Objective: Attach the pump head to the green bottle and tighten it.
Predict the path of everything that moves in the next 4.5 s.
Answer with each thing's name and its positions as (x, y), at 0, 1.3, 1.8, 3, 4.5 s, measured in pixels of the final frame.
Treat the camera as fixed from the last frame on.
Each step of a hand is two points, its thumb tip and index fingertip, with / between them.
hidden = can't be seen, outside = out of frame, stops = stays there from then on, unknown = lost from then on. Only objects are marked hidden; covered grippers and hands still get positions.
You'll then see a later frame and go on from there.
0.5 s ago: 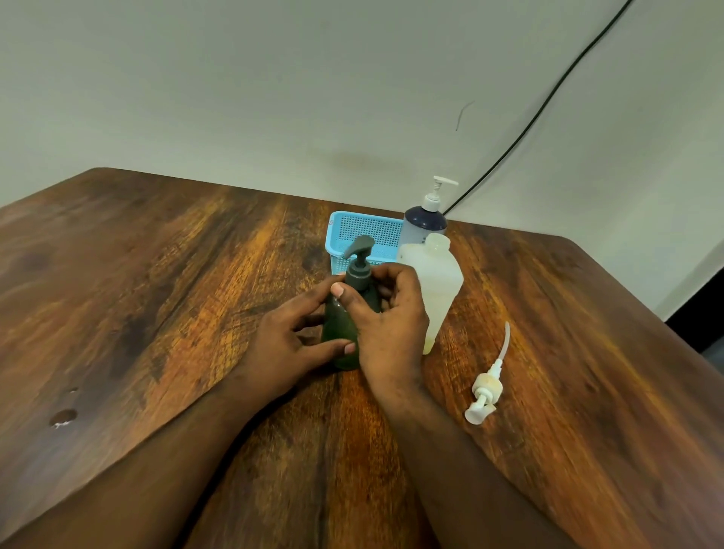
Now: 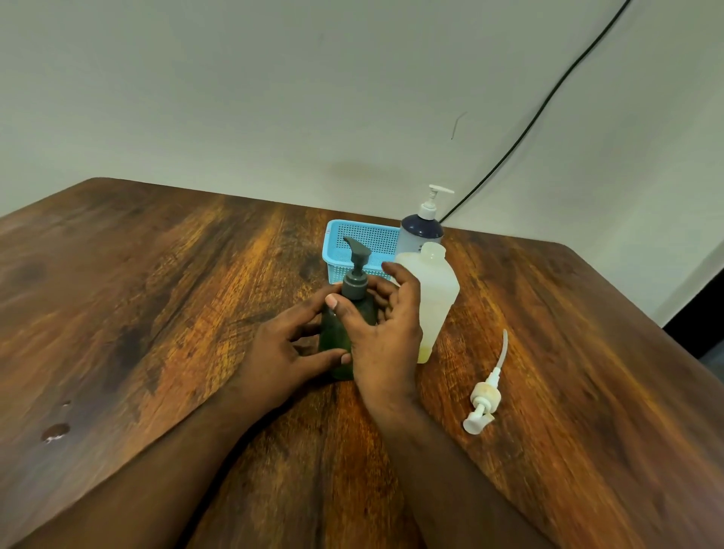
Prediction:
green bottle: (342, 334) (345, 336) (336, 348) (329, 346) (366, 238)
dark green pump head: (356, 267) (353, 268) (349, 275) (336, 271) (372, 196)
left hand: (346, 357)/(338, 279) (349, 359)/(333, 281) (346, 365)/(328, 289) (298, 386)/(308, 304) (316, 340)/(303, 291)
right hand: (330, 297)/(368, 264) (352, 297)/(360, 275) (321, 298)/(350, 285) (312, 290)/(331, 273) (375, 186)/(387, 156)

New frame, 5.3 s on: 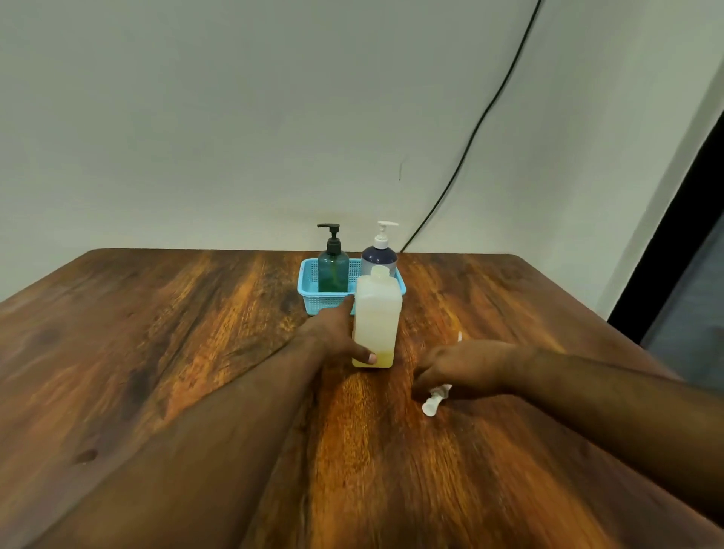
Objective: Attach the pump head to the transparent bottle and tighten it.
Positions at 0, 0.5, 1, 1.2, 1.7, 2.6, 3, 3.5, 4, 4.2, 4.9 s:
white pump head: (438, 394) (420, 171) (387, 207) (382, 251) (382, 261) (380, 260) (381, 261) (382, 265) (382, 267) (379, 266) (435, 245)
translucent bottle with yellow liquid: (377, 321) (380, 317) (378, 316) (377, 314) (372, 314) (369, 316) (369, 317) (371, 316) (372, 314) (370, 312) (421, 295)
left hand: (380, 356)/(360, 299) (391, 310)/(372, 261) (389, 311)/(375, 272) (388, 316)/(372, 274) (387, 316)/(370, 279) (387, 318)/(368, 277) (387, 319)/(368, 278) (387, 319)/(367, 276) (387, 322)/(370, 277) (385, 324)/(368, 277) (412, 339)/(398, 283)
right hand: (445, 392)/(413, 388) (419, 194)/(411, 162) (381, 221)/(379, 198) (373, 260)/(379, 251) (369, 273)/(384, 258) (376, 269)/(388, 267) (370, 275)/(380, 251) (382, 279)/(370, 264) (385, 279)/(381, 257) (373, 277)/(370, 260) (424, 258)/(426, 244)

